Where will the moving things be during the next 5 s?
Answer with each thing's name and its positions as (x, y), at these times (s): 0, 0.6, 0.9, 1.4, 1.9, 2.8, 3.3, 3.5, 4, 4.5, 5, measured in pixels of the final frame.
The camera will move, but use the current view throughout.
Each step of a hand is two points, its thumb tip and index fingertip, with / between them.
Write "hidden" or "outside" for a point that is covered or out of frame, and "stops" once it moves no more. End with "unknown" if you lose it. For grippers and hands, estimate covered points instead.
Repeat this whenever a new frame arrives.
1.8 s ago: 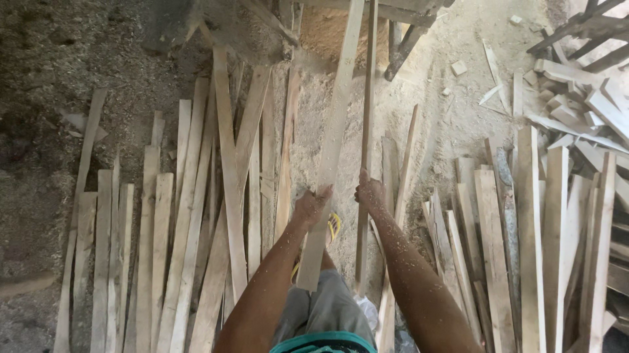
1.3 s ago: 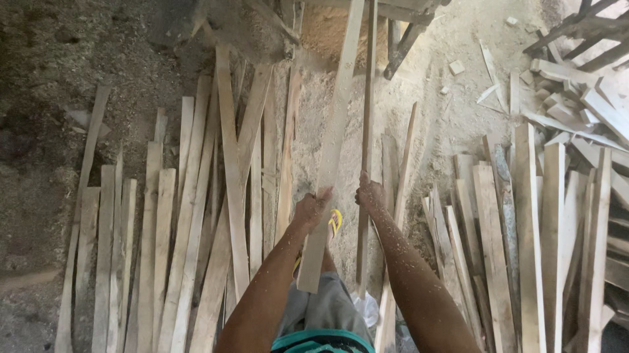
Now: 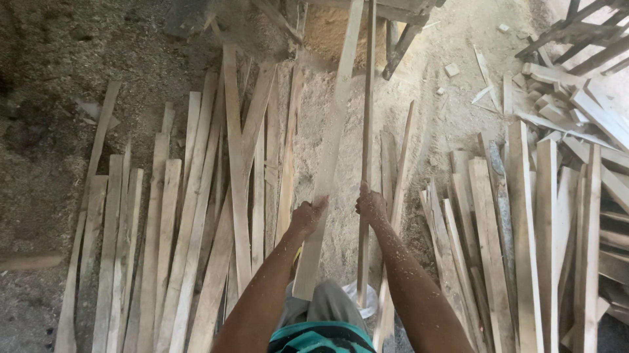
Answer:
thick pale wooden plank: (330, 142) (328, 158) (327, 162) (327, 170) (326, 180) (323, 209) (317, 235) (310, 242) (326, 242) (337, 193) (337, 67)
thin long wooden board: (368, 145) (367, 160) (366, 165) (365, 174) (365, 186) (355, 218) (364, 242) (378, 267) (398, 295) (399, 236) (385, 92)
left hand: (329, 200)/(310, 208) (325, 216)/(308, 226) (323, 225)/(305, 233) (322, 238)/(305, 246) (322, 251)/(304, 260) (318, 284)/(301, 288) (312, 337)/(309, 323) (303, 336)/(297, 323) (309, 329)/(313, 332) (326, 272)/(330, 274) (326, 124)/(329, 128)
right hand: (362, 179)/(358, 200) (362, 197)/(358, 213) (362, 205)/(357, 225) (361, 218)/(356, 236) (361, 232)/(356, 249) (347, 264)/(346, 260) (359, 298)/(363, 291) (372, 349)/(382, 323) outside (406, 315)/(411, 277) (387, 135)/(392, 111)

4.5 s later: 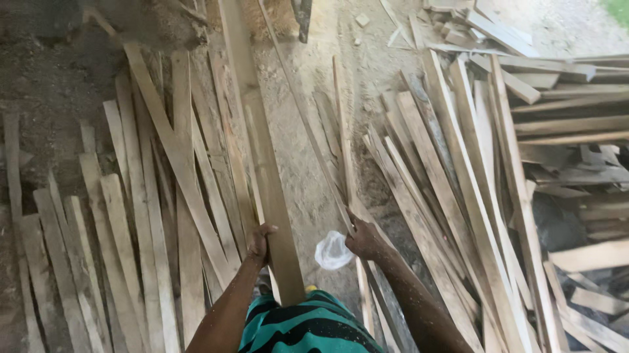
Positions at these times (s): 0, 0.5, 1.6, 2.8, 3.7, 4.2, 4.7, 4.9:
thick pale wooden plank: (260, 152) (227, 32) outside outside outside hidden hidden hidden
thin long wooden board: (325, 172) (269, 20) (297, 36) outside outside outside outside outside
left hand: (273, 228)/(280, 230) (235, 92)/(239, 95) (307, 75)/(307, 90) (393, 24)/(394, 34) outside outside outside outside
right hand: (348, 237)/(347, 205) (290, 83)/(290, 60) (317, 132)/(330, 102) (394, 128)/(421, 126) outside outside outside outside

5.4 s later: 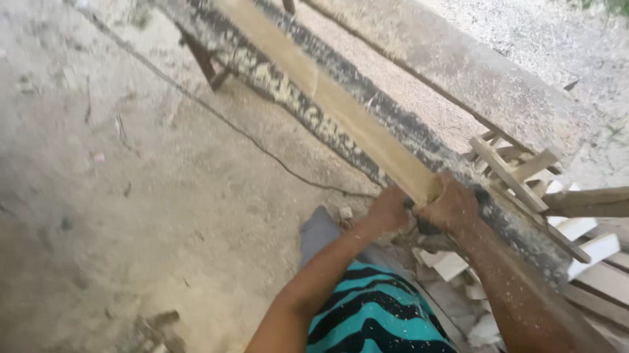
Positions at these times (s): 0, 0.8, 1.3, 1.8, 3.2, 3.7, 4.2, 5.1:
thin long wooden board: (403, 167) (407, 132) (354, 113) (324, 86) outside hidden hidden hidden
dark corded electric hand planer: (432, 231) (369, 180) (254, 105) (188, 23) (127, 9) hidden hidden hidden
left hand: (408, 213)/(415, 188) (350, 187)/(352, 177) (242, 130)/(235, 125) (198, 42)/(185, 49) (159, 161)/(153, 158) (36, 306)/(36, 311) outside outside
right hand: (414, 208)/(436, 179) (410, 175)/(424, 147) (374, 162)/(391, 137) (371, 153)/(385, 139) (160, 129)/(154, 123) (25, 293)/(17, 296) outside outside

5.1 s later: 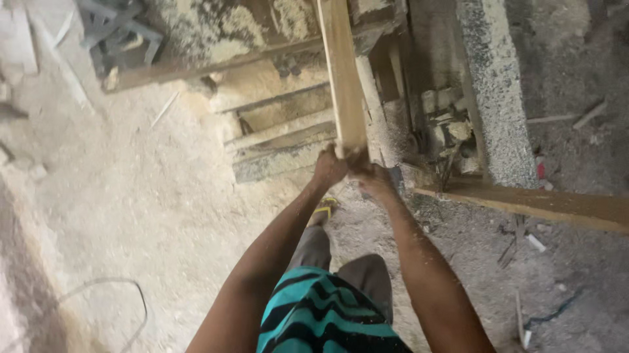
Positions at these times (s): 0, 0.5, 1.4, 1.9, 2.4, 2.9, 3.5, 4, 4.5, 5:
thick pale wooden plank: (342, 76) (350, 184) outside outside outside outside outside outside outside outside
left hand: (359, 150)/(334, 145) (366, 218)/(358, 206) outside outside outside outside outside outside outside outside
right hand: (348, 180)/(345, 165) (346, 238)/(366, 209) outside outside outside outside outside outside outside outside

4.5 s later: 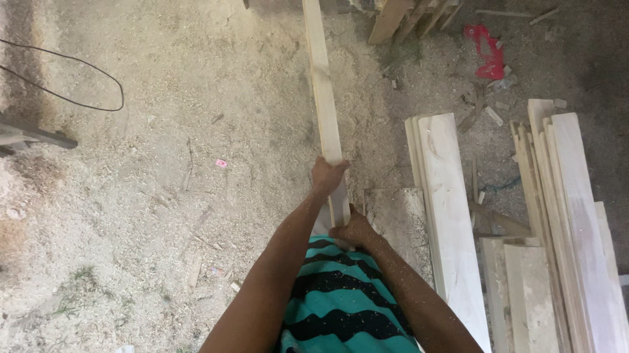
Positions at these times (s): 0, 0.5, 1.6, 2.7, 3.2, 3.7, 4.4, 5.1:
thick pale wooden plank: (327, 120) (323, 118) (319, 110) (318, 101) (323, 104) (320, 95) (317, 83) (314, 66)
left hand: (348, 162)/(330, 162) (342, 158)/(324, 157) (334, 160)/(324, 174) (332, 160)/(327, 175) (338, 160)/(330, 172) (334, 152)/(327, 167) (329, 135)/(325, 151) (326, 118)/(323, 135)
right hand: (331, 234)/(343, 205) (326, 228)/(338, 203) (319, 218)/(336, 191) (318, 212)/(332, 188) (326, 214)/(339, 190) (321, 204)/(336, 182) (317, 189)/(332, 165) (315, 173)/(328, 153)

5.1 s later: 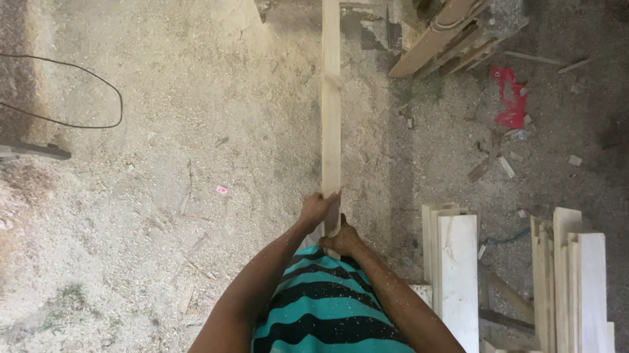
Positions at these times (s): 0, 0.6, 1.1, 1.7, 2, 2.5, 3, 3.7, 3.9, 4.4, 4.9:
thick pale wooden plank: (331, 127) (332, 113) (333, 101) (335, 92) (335, 83) (335, 80) (336, 91) (338, 76) (338, 70) (339, 55) (340, 36)
left hand: (338, 191)/(332, 201) (339, 180)/(330, 191) (341, 169)/(332, 181) (343, 154)/(335, 166) (342, 144)/(335, 157) (342, 141)/(335, 154) (344, 141)/(339, 154) (343, 124)/(335, 138) (344, 118)/(337, 132) (345, 103)/(339, 120) (346, 86)/(340, 105)
right hand: (320, 242)/(335, 216) (321, 232)/(337, 207) (323, 223)/(338, 198) (324, 206)/(339, 183) (323, 198)/(338, 176) (324, 196)/(339, 173) (324, 198)/(342, 173) (327, 180)/(344, 160) (328, 175)/(343, 155) (328, 161)/(344, 141) (328, 144)/(345, 125)

